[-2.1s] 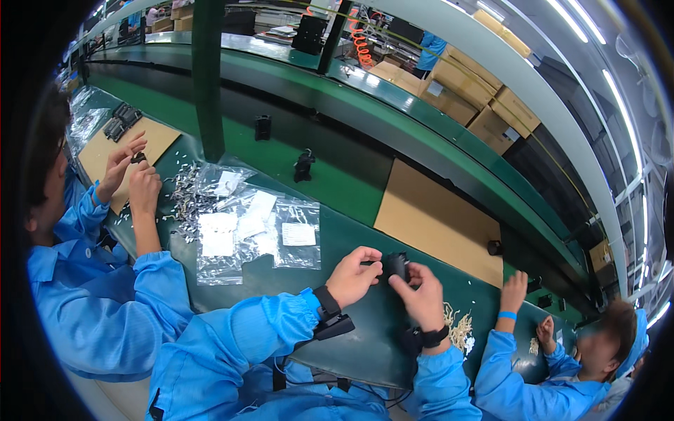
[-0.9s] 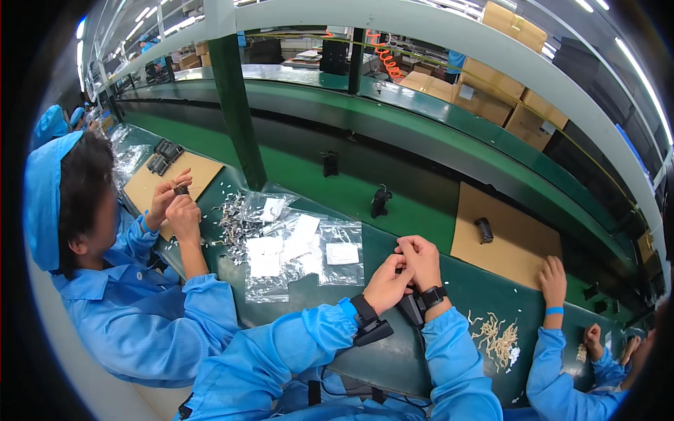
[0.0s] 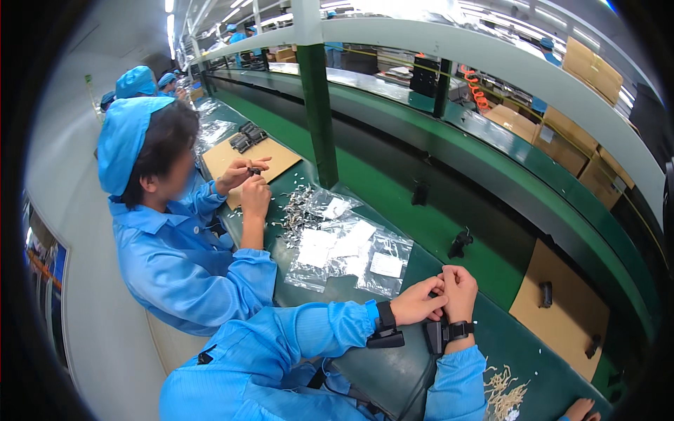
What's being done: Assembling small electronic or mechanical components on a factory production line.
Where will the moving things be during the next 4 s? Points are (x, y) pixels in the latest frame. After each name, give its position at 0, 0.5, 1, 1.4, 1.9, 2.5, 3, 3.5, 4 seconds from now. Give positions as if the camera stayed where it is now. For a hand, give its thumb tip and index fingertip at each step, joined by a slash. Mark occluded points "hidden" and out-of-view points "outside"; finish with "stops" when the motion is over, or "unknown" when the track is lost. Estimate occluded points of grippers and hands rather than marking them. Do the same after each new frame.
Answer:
left hand: (446, 300)/(448, 292) (447, 299)/(449, 292) (448, 301)/(451, 293) (450, 301)/(452, 293) (449, 303)/(453, 295) (432, 297)/(437, 290) (433, 290)/(436, 286) (431, 286)/(434, 283) (431, 285)/(434, 281)

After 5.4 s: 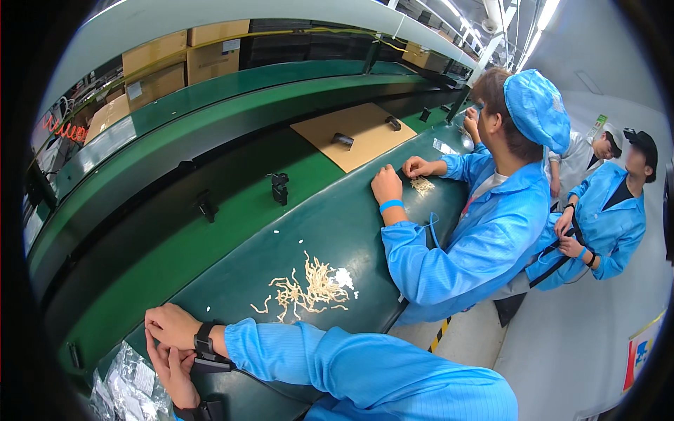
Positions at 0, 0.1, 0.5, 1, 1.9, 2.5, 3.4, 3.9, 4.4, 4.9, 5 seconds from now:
left hand: (171, 346)/(149, 329) (171, 346)/(149, 329) (176, 348)/(154, 330) (182, 355)/(162, 340) (186, 361)/(163, 345) (183, 358)/(162, 339) (171, 348)/(150, 330) (170, 347)/(150, 330) (174, 344)/(164, 335) stops
right hand: (151, 327)/(154, 328) (152, 327)/(154, 328) (157, 329)/(151, 323) (162, 338)/(157, 335) (165, 346)/(160, 343) (161, 340)/(161, 339) (154, 331)/(150, 332) (152, 330)/(151, 335) (157, 331)/(153, 329) stops

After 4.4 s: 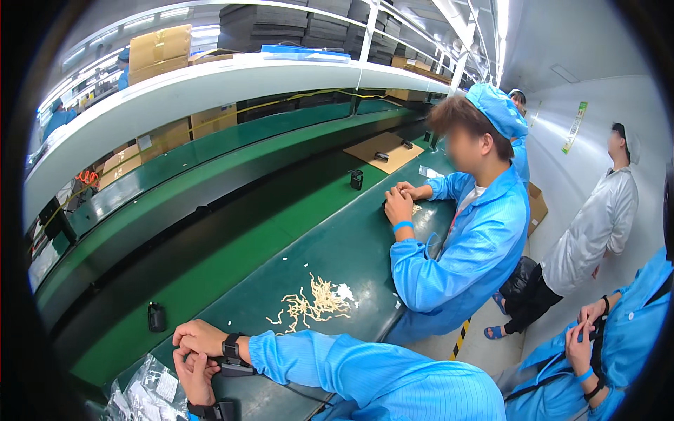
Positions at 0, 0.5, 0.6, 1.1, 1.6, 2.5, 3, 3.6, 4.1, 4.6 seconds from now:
left hand: (200, 352)/(190, 346) (201, 352)/(194, 348) (201, 352)/(193, 348) (200, 353)/(194, 349) (200, 355)/(193, 348) (231, 357)/(199, 330) (225, 353)/(196, 334) (216, 350)/(194, 333) (223, 344)/(203, 326) (208, 358)/(190, 342)
right hand: (184, 343)/(180, 342) (186, 342)/(180, 344) (186, 342)/(180, 344) (185, 345)/(180, 346) (186, 344)/(180, 347) (199, 328)/(189, 334) (198, 331)/(191, 336) (196, 331)/(192, 335) (200, 328)/(194, 332) (191, 340)/(186, 342)

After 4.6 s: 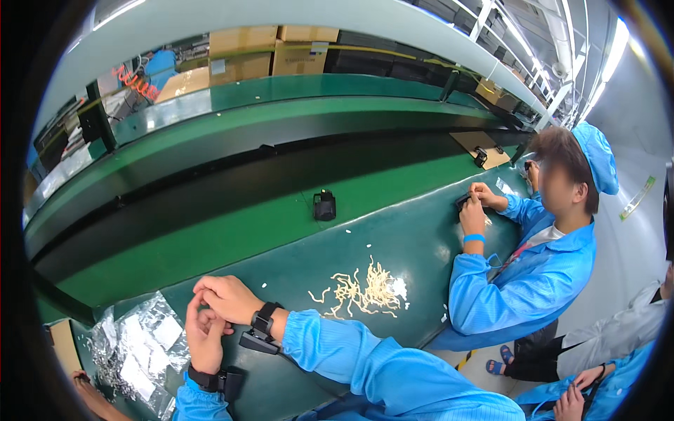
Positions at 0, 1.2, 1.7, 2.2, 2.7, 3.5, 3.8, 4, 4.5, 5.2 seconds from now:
left hand: (220, 316)/(204, 292) (217, 321)/(198, 300) (221, 321)/(200, 297) (233, 319)/(213, 291) (234, 311)/(216, 285) (239, 304)/(216, 274) (232, 298)/(209, 270) (230, 295)/(213, 269) (203, 276)/(204, 276) (212, 263)/(214, 282)
right hand: (206, 291)/(200, 290) (203, 297)/(198, 296) (204, 294)/(199, 292) (218, 289)/(210, 290) (217, 281)/(211, 284) (221, 267)/(221, 275) (218, 267)/(214, 275) (216, 266)/(213, 274) (217, 244)/(213, 246) (226, 253)/(238, 265)

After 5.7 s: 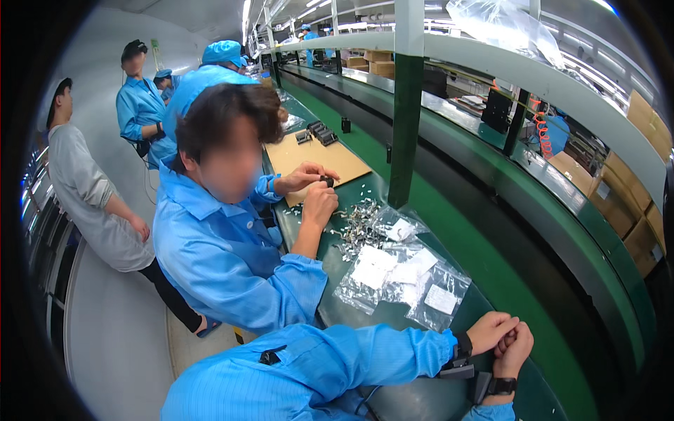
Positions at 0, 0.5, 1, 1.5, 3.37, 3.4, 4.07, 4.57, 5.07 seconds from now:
left hand: (515, 319)/(506, 335) (512, 330)/(506, 346) (513, 336)/(504, 351) (511, 337)/(501, 352) (514, 338)/(492, 348) (513, 338)/(492, 349) (507, 341)/(497, 349) (510, 337)/(499, 347) (498, 378)/(490, 379)
right hand: (518, 324)/(512, 339) (514, 331)/(507, 342) (506, 346)/(500, 351) (507, 346)/(500, 355) (507, 348)/(499, 355) (506, 348)/(499, 355) (502, 352)/(498, 357) (507, 347)/(501, 351) (508, 346)/(501, 351)

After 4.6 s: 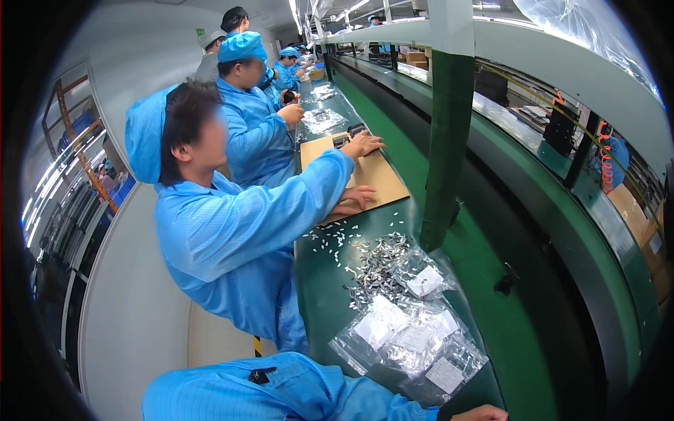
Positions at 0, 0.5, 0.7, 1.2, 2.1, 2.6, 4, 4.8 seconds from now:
black plastic housing: (507, 282) (507, 282) (507, 282) (507, 282) (507, 282) (507, 282) outside outside
left hand: outside outside outside outside (505, 420)/outside outside outside outside

